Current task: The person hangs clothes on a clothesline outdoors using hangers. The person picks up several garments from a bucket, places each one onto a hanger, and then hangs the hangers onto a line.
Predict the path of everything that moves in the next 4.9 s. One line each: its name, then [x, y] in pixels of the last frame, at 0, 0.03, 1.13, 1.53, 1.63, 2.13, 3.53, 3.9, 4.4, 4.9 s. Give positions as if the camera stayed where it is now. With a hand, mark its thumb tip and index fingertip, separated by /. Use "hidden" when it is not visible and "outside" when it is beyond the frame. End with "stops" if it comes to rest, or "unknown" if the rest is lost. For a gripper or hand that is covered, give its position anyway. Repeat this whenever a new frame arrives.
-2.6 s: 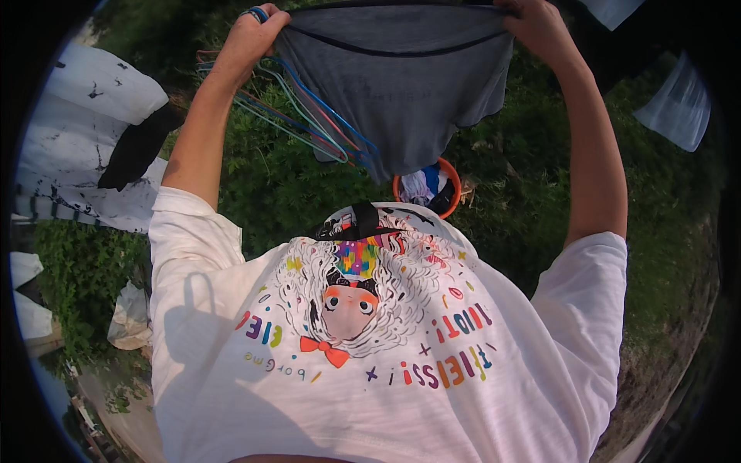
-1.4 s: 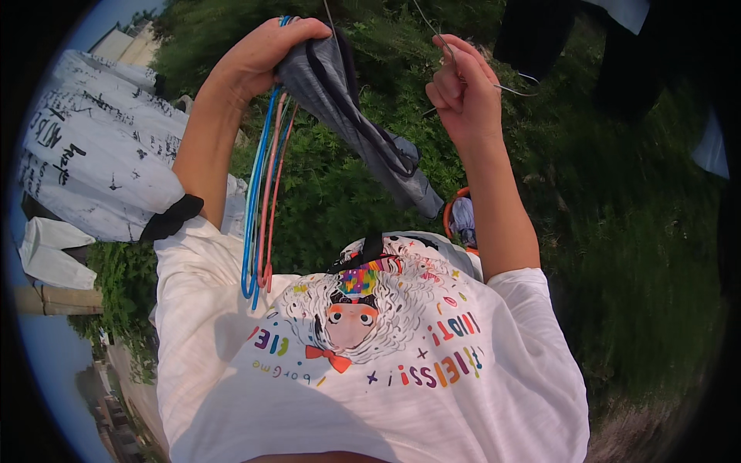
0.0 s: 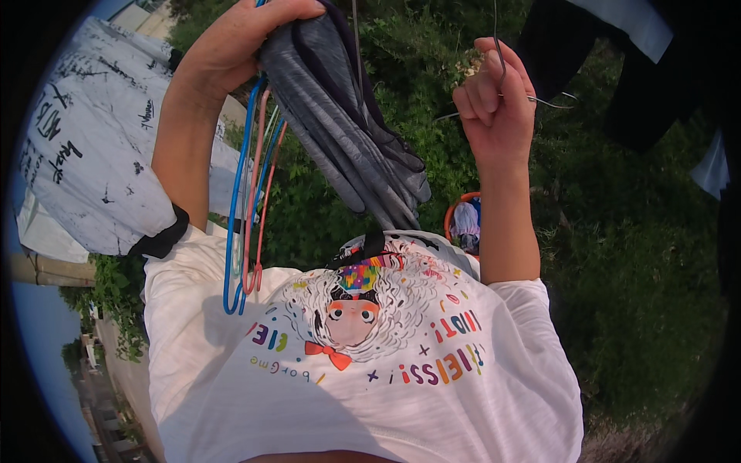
gray T-shirt with dark collar: [342, 122] [345, 120] [495, 133] [494, 144] [482, 142] [466, 141] outside hidden outside [436, 68]
thin white wire hanger: [498, 58] [481, 56] [484, 13] [484, 11] [483, 6] outside hidden hidden hidden hidden
bunch of blue and green hangers: [249, 191] [248, 190] [305, 162] [352, 157] [337, 156] [321, 146] [327, 84] [363, 155] [349, 185] [383, 191]
pink hanger: [261, 191] [259, 190] [321, 177] [361, 205] [337, 185] [338, 186] [357, 93] [391, 179] [338, 180] [386, 188]
left hand: [307, 6]/[322, 5] [305, 5]/[320, 4] [344, 39]/[330, 60] [429, 34]/[422, 32] [410, 37]/[411, 32] [375, 34]/[377, 21] [267, 3]/outside [313, 67]/[323, 58] [315, 102]/[322, 95] [383, 143]/[391, 123]
right hand: [504, 63]/[485, 41] [491, 63]/[473, 44] outside outside outside outside unknown

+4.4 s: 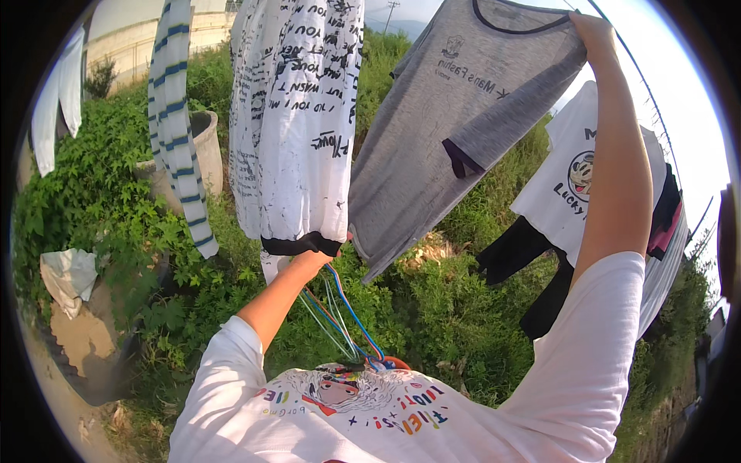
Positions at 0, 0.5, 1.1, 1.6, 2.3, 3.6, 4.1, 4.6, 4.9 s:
gray T-shirt with dark collar: [446, 127] [446, 260] stops
bunch of blue and green hangers: [339, 315] [351, 329] [373, 381] [351, 383] [339, 379] [340, 375] stops
pink hanger: [332, 307] [354, 328] [378, 372] [390, 374] [362, 394] [357, 377] [373, 401] [381, 396] [395, 388]
pale lilac garment: hidden [373, 374] [373, 374] [373, 374] [373, 374] [367, 372] [381, 393] [389, 391] [391, 385]
left hand: [347, 240]/[353, 237] [367, 293]/[378, 280] [381, 360]/[395, 350] [354, 375]/[361, 373] [341, 380]/[346, 378] stops

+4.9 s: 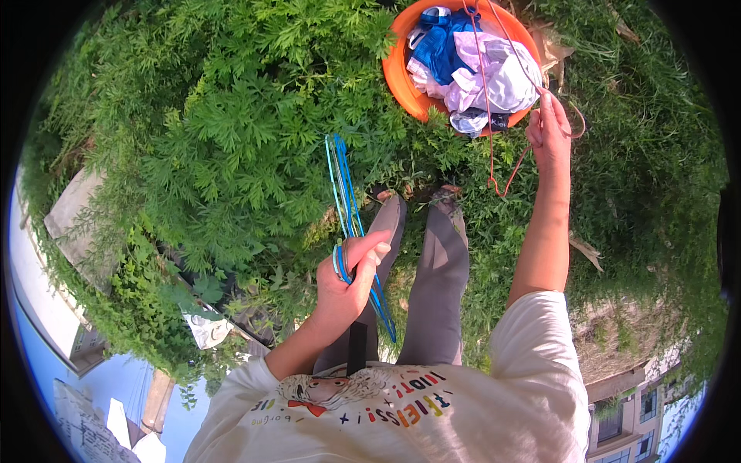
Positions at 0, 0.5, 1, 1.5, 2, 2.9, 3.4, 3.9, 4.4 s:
bunch of blue and green hangers: [353, 226] [270, 209] [250, 193] [260, 217] [259, 248] outside outside outside hidden
pink hanger: [509, 87] [310, 217] [305, 214] [310, 225] [308, 247] outside outside hidden hidden
left hand: [371, 256]/[384, 235] [355, 286]/[352, 262] [305, 287]/[302, 277] [303, 299]/[306, 291] [309, 324]/[313, 315] outside unknown
right hand: [537, 100]/[533, 90] [341, 274]/[316, 234] [426, 90]/[421, 81] [444, 95]/[442, 88] [451, 94]/[454, 82] unknown

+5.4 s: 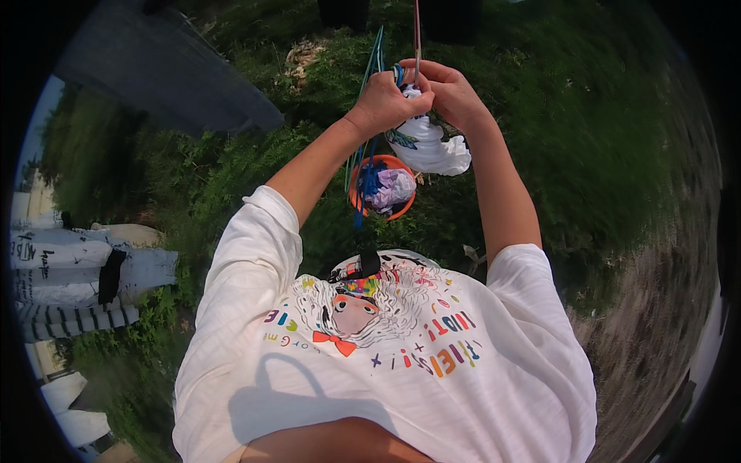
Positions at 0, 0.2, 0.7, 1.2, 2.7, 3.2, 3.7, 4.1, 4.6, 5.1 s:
bunch of blue and green hangers: [365, 127] [358, 141] [364, 181] [378, 189] [323, 173] [349, 182] [354, 159] [312, 171] [299, 190] [300, 186]
pink hanger: [417, 46] [465, 75] [453, 206] [453, 75] [383, 39] [426, 10] outside [425, 70] [380, 79] [398, 52]
white T-shirt with butterfly print: [426, 141] [410, 134] [385, 131] [387, 103] [343, 93] [366, 64] [388, 39] [343, 97] [336, 123] [340, 111]
left hand: [428, 98]/[424, 88] [409, 88]/[408, 64] [329, 73]/[331, 64] [329, 104]/[338, 103] [301, 102]/[288, 86] [320, 114]/[304, 103] [286, 88]/[292, 82] [305, 56]/[318, 46] [290, 96]/[293, 93] [273, 97]/[280, 99]
right hand: [414, 79]/[407, 64] [459, 54]/[457, 40] [459, 132]/[446, 142] [431, 78]/[415, 64] outside unknown

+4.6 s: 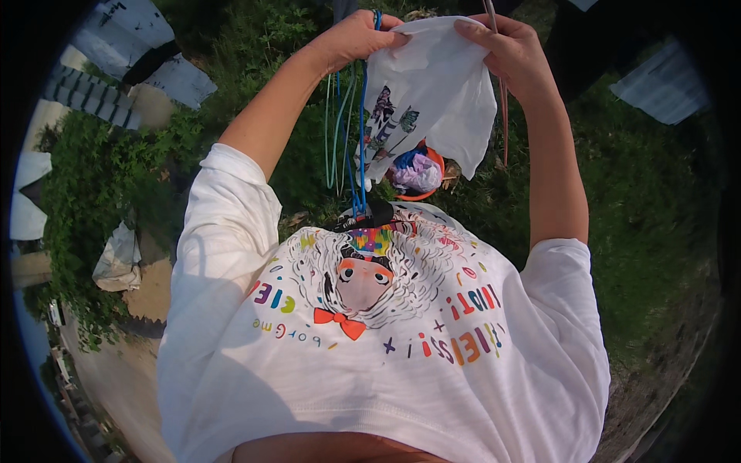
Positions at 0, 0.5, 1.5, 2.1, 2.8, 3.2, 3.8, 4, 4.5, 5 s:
bunch of blue and green hangers: [347, 133] [351, 129] [236, 139] [235, 133] [240, 118] [193, 133] [254, 118] [262, 109] [300, 83] [239, 101]
pink hanger: [501, 93] [540, 84] [479, 65] [413, 11] outside outside outside outside outside outside
white T-shirt with butterfly print: [428, 98] [442, 91] [327, 106] [378, 84] [373, 60] [352, 32] [372, 38] [376, 45] [378, 52] [327, 38]
left hand: [405, 42]/[410, 42] [389, 31]/[393, 38] [371, 37]/[352, 34] [372, 8]/[338, 6] outside outside outside outside outside outside
right hand: [462, 23]/[462, 20] [514, 3]/[515, 10] [540, 10]/[526, 35] outside/[502, 1] outside outside unknown

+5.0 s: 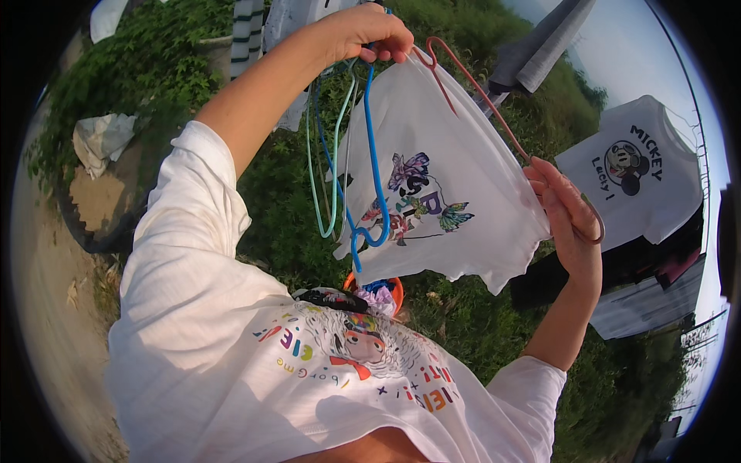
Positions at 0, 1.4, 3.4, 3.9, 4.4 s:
bunch of blue and green hangers: [347, 162] [341, 203] [340, 176] [348, 155] [358, 148]
pink hanger: [498, 133] [536, 180] [481, 174] [474, 166] [480, 161]
white T-shirt with butterfly print: [440, 185] [483, 228] [437, 211] [448, 204] [451, 211]
left hand: [405, 29]/[401, 41] [425, 133]/[419, 132] [431, 144]/[422, 132] [419, 141]/[409, 134] [423, 123]/[414, 119]
right hand: [550, 192]/[539, 164] [575, 179]/[564, 175] unknown

